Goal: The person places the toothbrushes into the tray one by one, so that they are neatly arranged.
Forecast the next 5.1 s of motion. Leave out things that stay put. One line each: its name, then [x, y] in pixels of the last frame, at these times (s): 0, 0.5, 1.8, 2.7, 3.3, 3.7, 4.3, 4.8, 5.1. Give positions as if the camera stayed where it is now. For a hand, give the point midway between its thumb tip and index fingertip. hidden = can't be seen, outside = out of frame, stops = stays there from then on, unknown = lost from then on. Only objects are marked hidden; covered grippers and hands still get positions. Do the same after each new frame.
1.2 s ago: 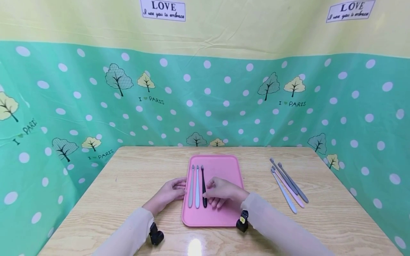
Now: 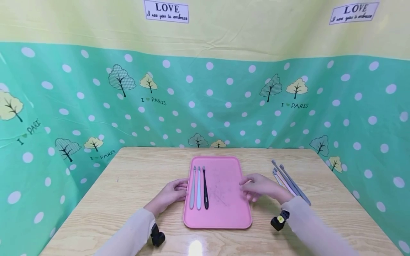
light blue toothbrush: [281, 186] [281, 186] [285, 194] [283, 193] [281, 194] [277, 191] [260, 188] [242, 187] [233, 187]
right hand: [239, 188] [263, 187] [289, 199] [285, 200] [283, 202] [278, 199] [260, 195] [241, 195] [232, 196]

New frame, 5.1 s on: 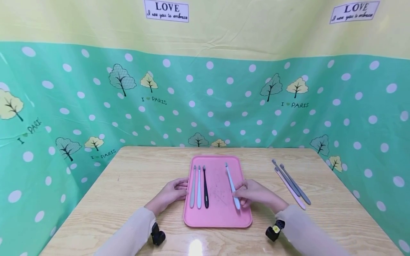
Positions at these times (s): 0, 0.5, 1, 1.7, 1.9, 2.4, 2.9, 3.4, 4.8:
light blue toothbrush: [233, 186] [222, 189] [215, 187] stops
right hand: [232, 195] [221, 197] [213, 197] [210, 196] [211, 197] [210, 193] [210, 192] [213, 192] [254, 186]

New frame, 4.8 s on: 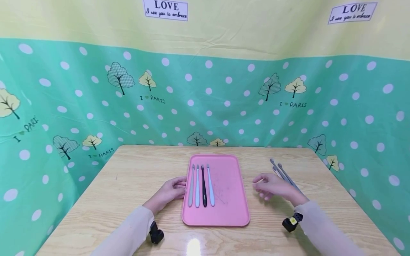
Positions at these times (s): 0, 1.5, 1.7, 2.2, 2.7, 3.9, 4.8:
pink toothbrush: [281, 177] [288, 188] [288, 188] [287, 188] [285, 187] [252, 182] [224, 186]
right hand: [252, 185] [293, 196] [292, 197] [290, 199] [288, 197] [252, 192] [224, 196]

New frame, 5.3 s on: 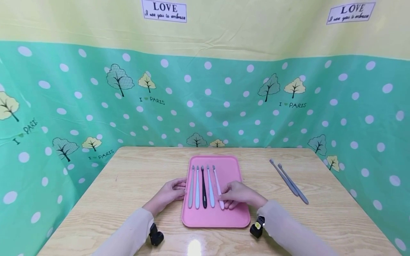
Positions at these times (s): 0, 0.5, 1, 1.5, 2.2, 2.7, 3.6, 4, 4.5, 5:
right hand: [217, 199] [216, 198] [216, 195] [216, 194] [219, 192] [235, 189] [281, 184] [290, 185] [291, 187] [287, 188]

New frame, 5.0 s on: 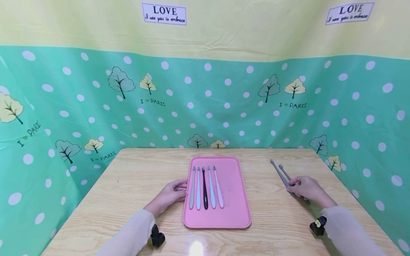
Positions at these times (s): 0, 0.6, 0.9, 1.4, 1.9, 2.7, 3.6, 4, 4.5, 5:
dark gray toothbrush: [283, 178] [282, 179] [283, 179] [281, 180] [272, 179] [247, 181] [227, 186] stops
right hand: [288, 189] [286, 190] [286, 189] [285, 189] [275, 189] [249, 192] [228, 199] [225, 200] [225, 198] [225, 196]

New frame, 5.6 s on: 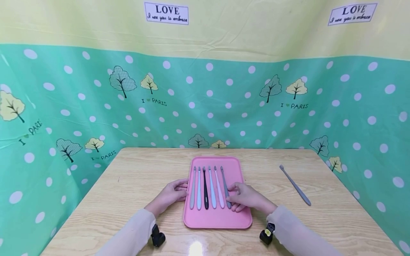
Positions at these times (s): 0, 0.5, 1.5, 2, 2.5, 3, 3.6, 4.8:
right hand: [225, 196] [225, 195] [253, 187] [282, 185] [299, 188] [303, 193] [303, 195] [301, 197]

